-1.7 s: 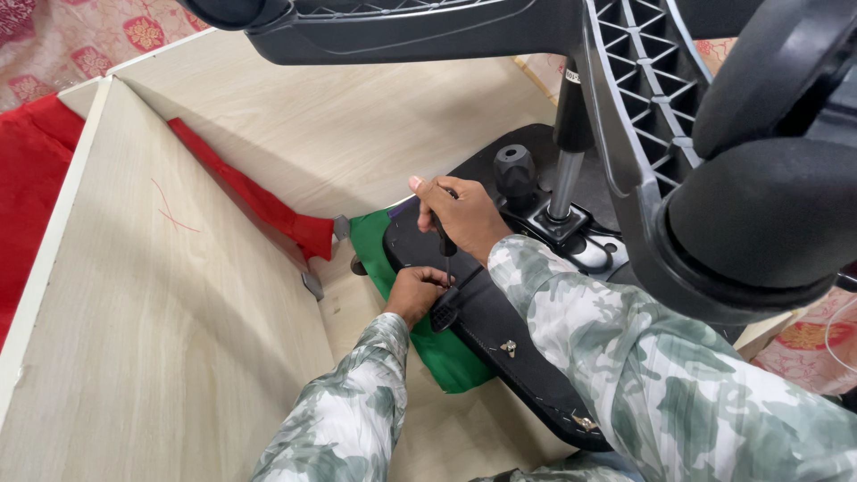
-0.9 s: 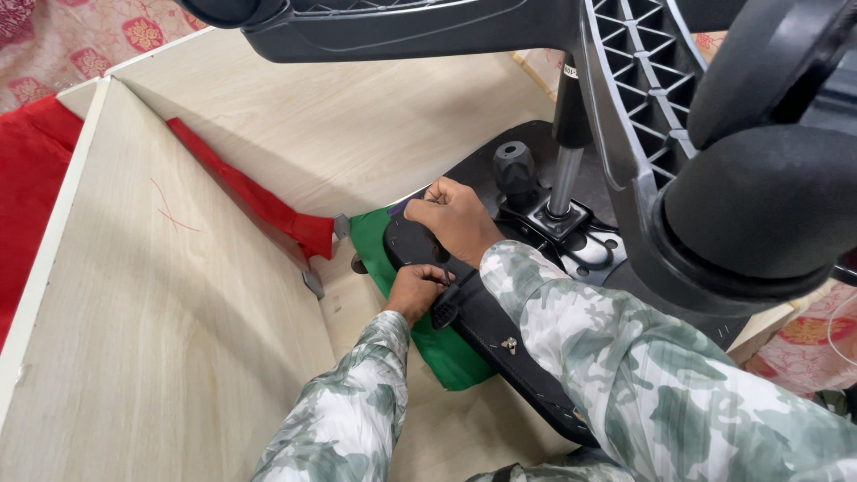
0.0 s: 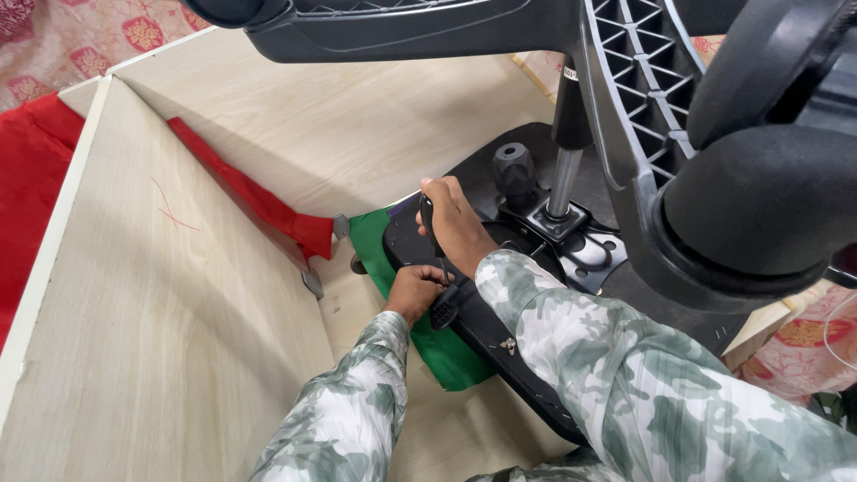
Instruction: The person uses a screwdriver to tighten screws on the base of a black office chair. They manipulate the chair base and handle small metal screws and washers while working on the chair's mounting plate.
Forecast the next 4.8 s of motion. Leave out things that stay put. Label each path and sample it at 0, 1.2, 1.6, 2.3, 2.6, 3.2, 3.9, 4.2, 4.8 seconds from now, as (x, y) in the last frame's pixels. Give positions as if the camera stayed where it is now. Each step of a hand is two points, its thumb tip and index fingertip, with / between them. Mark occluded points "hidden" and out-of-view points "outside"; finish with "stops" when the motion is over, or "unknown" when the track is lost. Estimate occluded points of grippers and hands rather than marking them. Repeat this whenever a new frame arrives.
black-handled screwdriver: (433, 232) (451, 240) (446, 236) (440, 244) (440, 243) (436, 239) (454, 237) (447, 237) (446, 245)
right hand: (427, 178)/(421, 195) (430, 181)/(434, 215) (440, 179)/(426, 202) (415, 203)/(428, 212) (412, 190)/(412, 219) (415, 194)/(415, 216) (444, 172)/(443, 204) (444, 181)/(426, 201) (425, 195)/(421, 220)

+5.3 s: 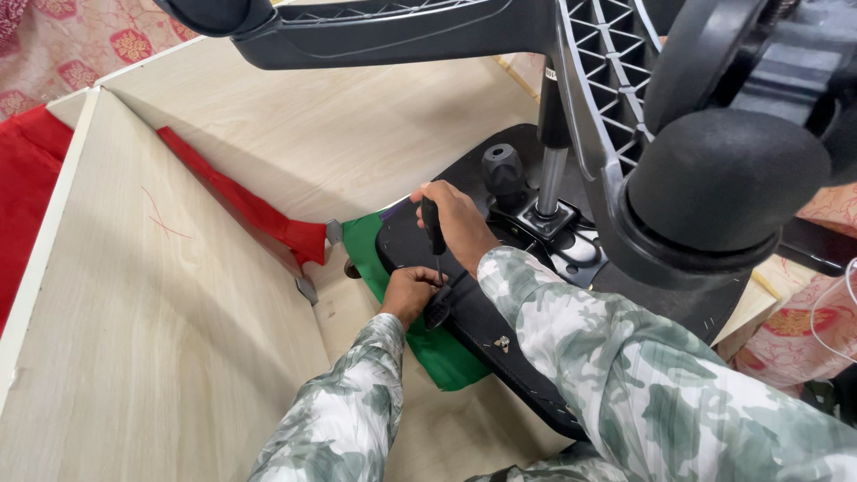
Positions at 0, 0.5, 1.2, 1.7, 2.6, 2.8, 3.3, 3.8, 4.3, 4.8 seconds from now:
black-handled screwdriver: (437, 238) (433, 256) (426, 241) (432, 251) (427, 245) (432, 252) (436, 252) (424, 248) (429, 253) (421, 242)
right hand: (431, 183)/(412, 203) (392, 220)/(406, 228) (417, 189)/(405, 209) (402, 208)/(426, 219) (406, 200)/(401, 219) (399, 212)/(411, 226) (411, 183)/(419, 226) (395, 206)/(398, 221) (396, 211)/(396, 228) (408, 192)/(398, 208)

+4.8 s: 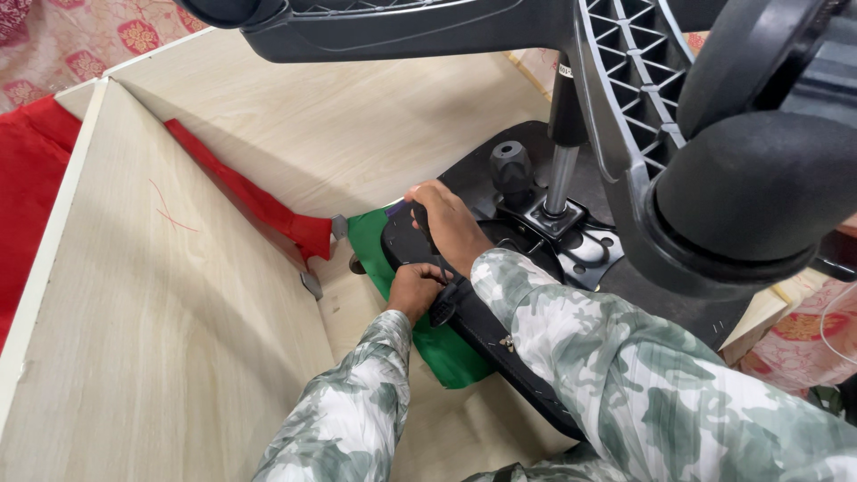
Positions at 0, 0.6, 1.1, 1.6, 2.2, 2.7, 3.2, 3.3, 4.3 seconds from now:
black-handled screwdriver: (430, 237) (445, 247) (440, 236) (445, 247) (430, 242) (439, 249) (438, 236) (433, 236) (437, 245)
right hand: (418, 185)/(406, 202) (416, 193)/(418, 209) (435, 180)/(418, 199) (418, 201)/(426, 212) (413, 193)/(402, 213) (414, 207)/(422, 214) (431, 170)/(421, 201) (426, 181)/(410, 204) (415, 198)/(413, 215)

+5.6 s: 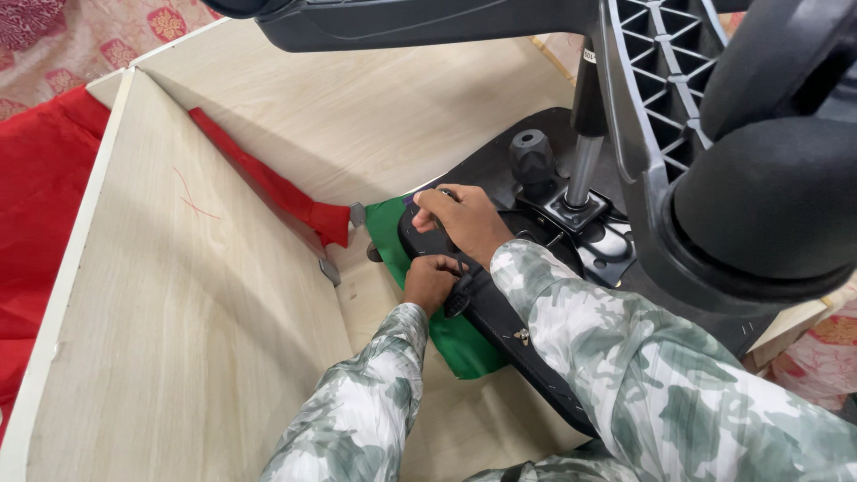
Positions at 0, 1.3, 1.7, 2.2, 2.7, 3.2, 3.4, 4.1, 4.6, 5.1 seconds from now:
right hand: (422, 194)/(417, 212) (415, 201)/(426, 204) (431, 167)/(434, 190) (429, 170)/(420, 205) (427, 190)/(435, 205) (457, 178)/(440, 189) (442, 187)/(435, 200) (436, 190)/(441, 217) (453, 178)/(439, 194) (436, 192)/(450, 212)

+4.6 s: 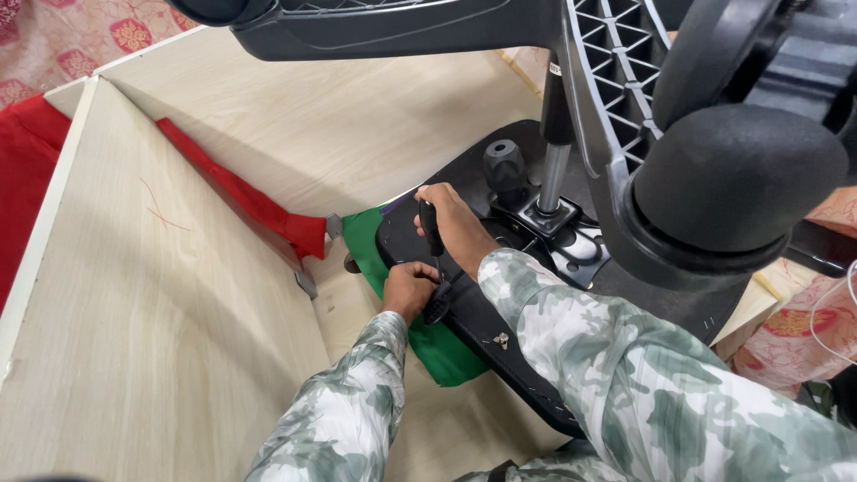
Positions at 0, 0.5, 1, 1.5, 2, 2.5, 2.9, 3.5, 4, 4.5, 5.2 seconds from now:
black-handled screwdriver: (434, 238) (437, 246) (439, 237) (431, 244) (420, 249) (426, 245) (429, 247) (425, 244) (436, 251) (426, 239) (437, 243)
right hand: (427, 186)/(415, 203) (411, 201)/(425, 220) (434, 174)/(422, 200) (406, 202)/(414, 211) (392, 192)/(402, 229) (398, 201)/(400, 205) (400, 199)/(407, 208) (399, 196)/(401, 216) (416, 206)/(418, 215) (412, 182)/(405, 204) (414, 189)/(406, 205)

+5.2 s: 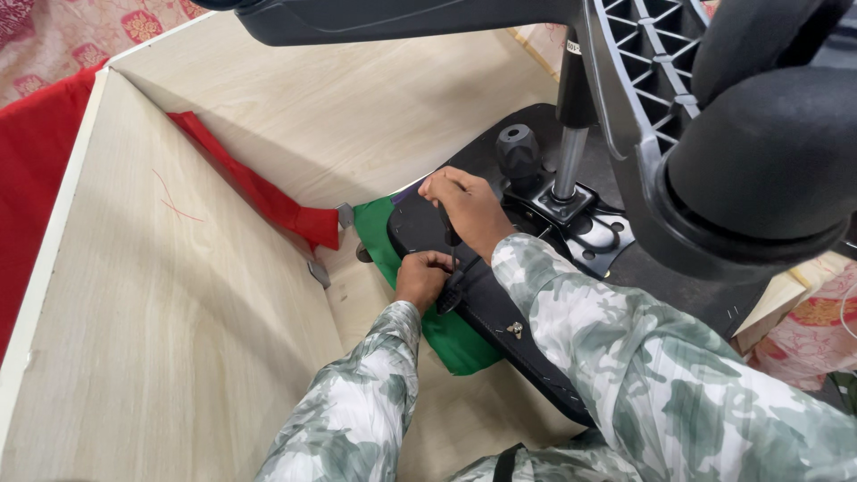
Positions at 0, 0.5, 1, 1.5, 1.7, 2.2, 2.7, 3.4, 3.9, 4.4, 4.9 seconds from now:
black-handled screwdriver: (451, 232) (446, 227) (449, 235) (448, 228) (440, 229) (439, 242) (439, 233) (447, 228) (448, 237) (438, 218) (431, 224)
right hand: (428, 176)/(420, 193) (434, 172)/(423, 190) (429, 189)/(423, 204) (445, 170)/(424, 188) (428, 185)/(422, 201) (418, 192)/(407, 206) (417, 193)/(419, 202) (443, 165)/(430, 187) (415, 195)/(424, 216) (415, 177)/(423, 204) (406, 211)/(430, 215)

